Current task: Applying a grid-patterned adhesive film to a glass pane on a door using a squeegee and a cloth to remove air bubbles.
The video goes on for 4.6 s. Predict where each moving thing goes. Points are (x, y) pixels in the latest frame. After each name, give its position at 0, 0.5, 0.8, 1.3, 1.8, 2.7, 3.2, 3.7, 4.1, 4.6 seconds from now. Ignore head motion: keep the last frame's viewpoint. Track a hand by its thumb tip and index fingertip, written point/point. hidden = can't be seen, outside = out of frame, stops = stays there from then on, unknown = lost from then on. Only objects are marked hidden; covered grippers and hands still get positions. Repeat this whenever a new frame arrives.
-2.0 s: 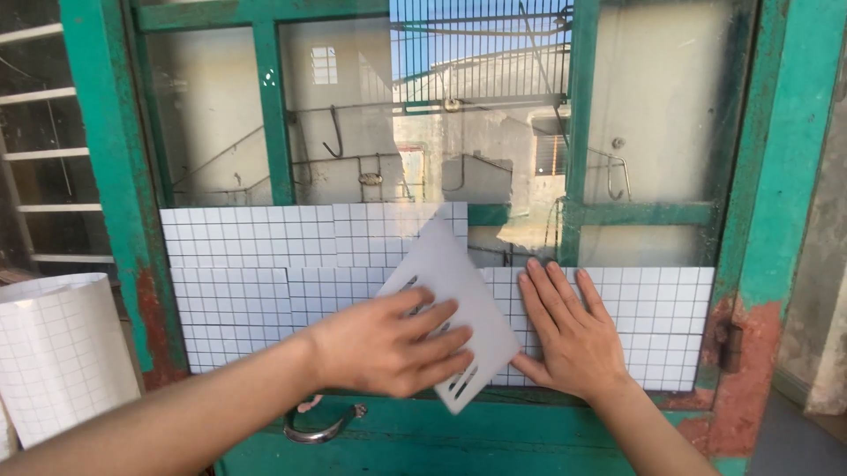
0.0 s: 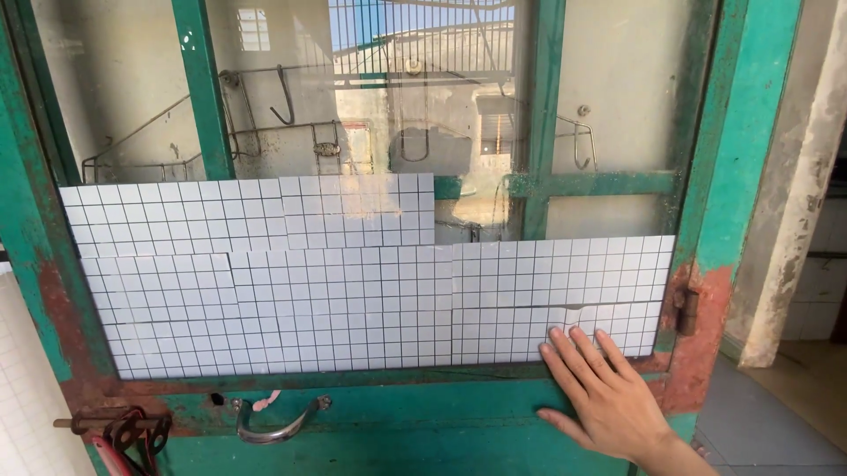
white slotted plastic squeegee: hidden (417, 421) (413, 418) (403, 419) (403, 420) (589, 295) (580, 297) (464, 297) (549, 382) (543, 327)
left hand: outside (425, 395)/(474, 359) (421, 401)/(468, 355) (410, 394)/(461, 352) (412, 404)/(460, 354) (570, 315)/(543, 295) (554, 314)/(544, 280) (437, 313)/(426, 271) (528, 423)/(513, 368) (460, 425)/(476, 357)
right hand: (538, 417)/(541, 345) (567, 401)/(590, 329) (568, 403)/(592, 328) (568, 402)/(593, 328) (568, 400)/(599, 327) (616, 392)/(616, 328) (627, 395)/(617, 331) (643, 395)/(623, 333) (559, 472)/(581, 329) (543, 313)/(538, 332)

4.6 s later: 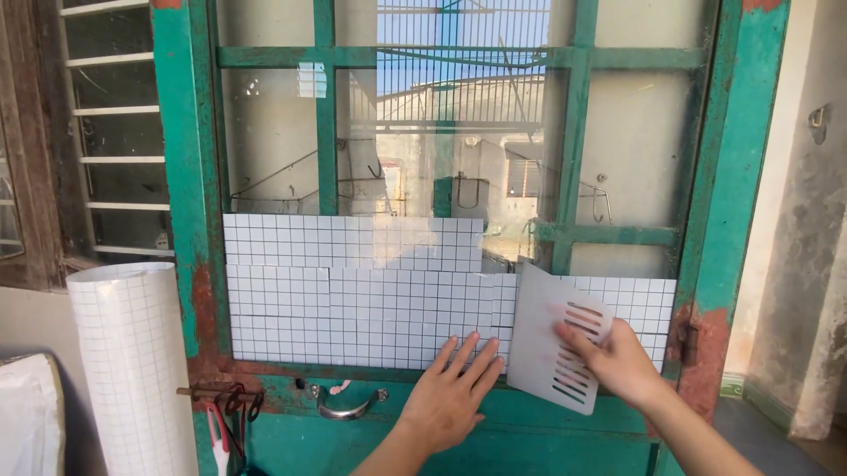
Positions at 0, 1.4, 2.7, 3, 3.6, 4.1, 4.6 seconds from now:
white slotted plastic squeegee: (557, 338) (642, 441) (664, 421) (666, 421) (665, 424) (672, 421) (675, 419)
left hand: (487, 419)/(503, 361) (518, 409)/(525, 352) (532, 358)/(532, 303) (532, 357)/(532, 304) (530, 359)/(529, 301) (567, 355)/(585, 312) (570, 358)/(583, 313)
right hand: (558, 327)/(553, 343) (612, 395)/(614, 356) (599, 388)/(628, 318) (597, 387)/(629, 318) (598, 387)/(631, 316) (598, 386)/(617, 322) (598, 386)/(610, 321)

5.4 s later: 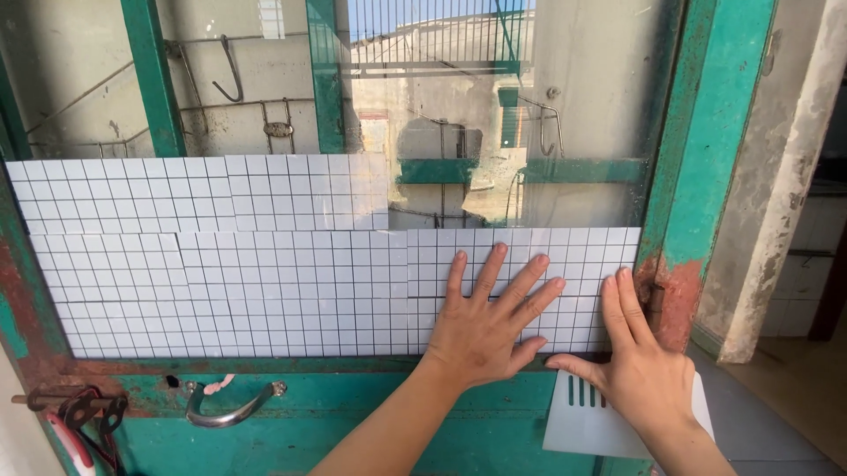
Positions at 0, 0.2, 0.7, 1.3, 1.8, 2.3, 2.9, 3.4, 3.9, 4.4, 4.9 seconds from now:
white slotted plastic squeegee: (619, 414) (622, 413) (620, 414) (616, 417) (616, 417) (617, 418) (615, 419) (616, 421) (595, 456) hidden hidden
left hand: (548, 344)/(562, 280) (547, 342)/(562, 281) (547, 344)/(560, 282) (494, 342)/(493, 281) (493, 343)/(493, 281) (493, 341)/(493, 282) (493, 342)/(492, 282) (489, 344)/(492, 290) (342, 446)/(369, 392) (293, 409)/(277, 396) (296, 400)/(278, 400)
right hand: (551, 364)/(611, 279) (552, 364)/(610, 278) (552, 363)/(610, 279) (551, 364)/(612, 280) (551, 364)/(613, 280) (549, 363)/(611, 281) (551, 363)/(611, 281) (552, 364)/(612, 283) (545, 382)/(571, 421) unknown

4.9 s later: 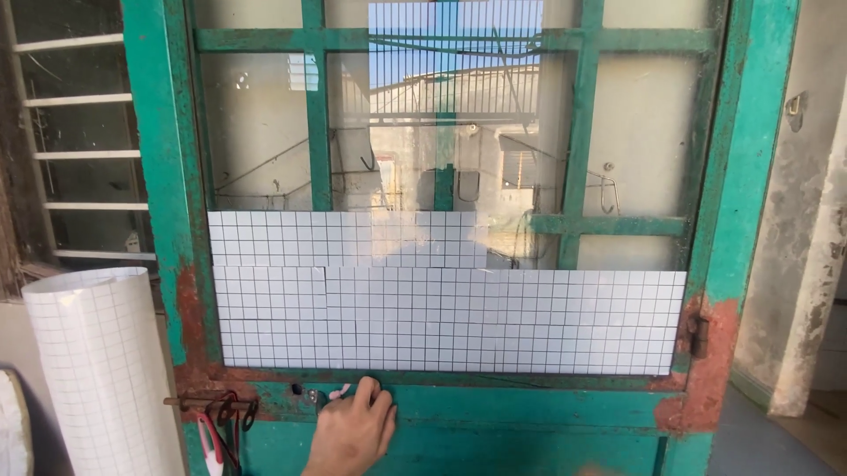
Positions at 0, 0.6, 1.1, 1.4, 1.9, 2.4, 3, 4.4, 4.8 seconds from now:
white slotted plastic squeegee: hidden (640, 320) (636, 302) (637, 301) (723, 297) (709, 278) (598, 294) (599, 303) (599, 305)
right hand: (569, 462)/(566, 464) (652, 309)/(653, 305) (653, 298)/(652, 286) (650, 289)/(657, 289) (742, 283)/(750, 281) (724, 265)/(737, 253) (612, 290)/(625, 292) (614, 296)/(619, 294) (615, 294)/(618, 295)

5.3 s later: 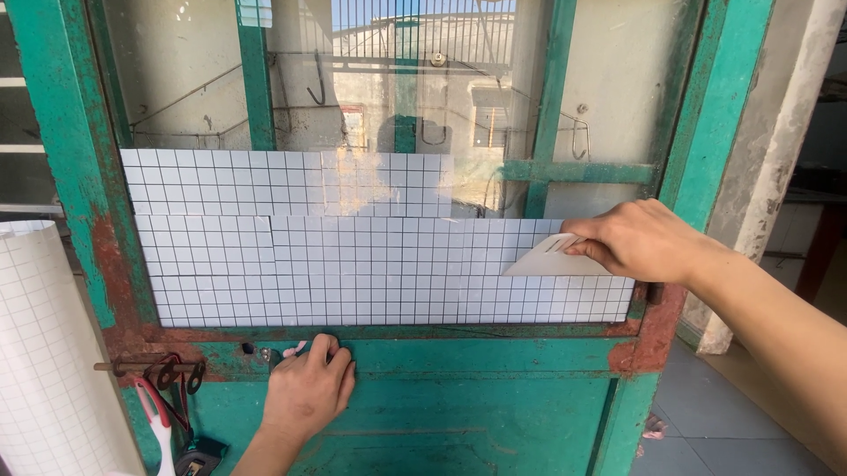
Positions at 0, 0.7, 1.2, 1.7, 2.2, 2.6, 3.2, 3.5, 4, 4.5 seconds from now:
white slotted plastic squeegee: (559, 258) (557, 261) (593, 340) (565, 337) (561, 322) (572, 247) (530, 251) (528, 256) (532, 257) (533, 261)
right hand: (577, 246)/(574, 244) (579, 253)/(573, 251) (588, 361)/(534, 353) (541, 366)/(510, 357) (552, 344)/(504, 337) (595, 268)/(536, 249) (555, 247)/(502, 247) (557, 251)/(501, 251) (558, 252)/(501, 249) (563, 257)/(503, 259)

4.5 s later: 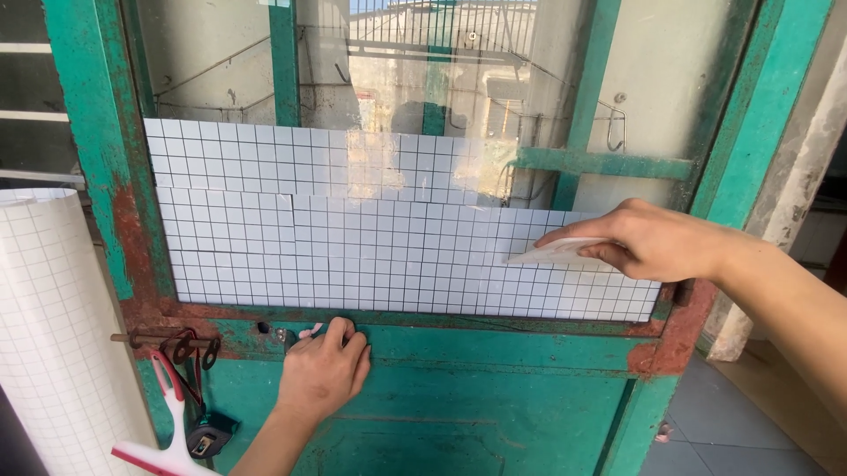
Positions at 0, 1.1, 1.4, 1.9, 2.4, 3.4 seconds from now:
white slotted plastic squeegee: (561, 254) (599, 319) (596, 321) (594, 331) (596, 332) (581, 268)
left hand: (367, 345)/(354, 350) (363, 347)/(350, 353) (364, 348)/(351, 353) (365, 348)/(351, 352) (365, 349)/(352, 353) (373, 366)/(360, 361)
right hand: (593, 251)/(530, 250) (608, 346)/(536, 327) (603, 350)/(534, 331) (601, 357)/(533, 342) (605, 359)/(534, 343) (604, 277)/(590, 254)

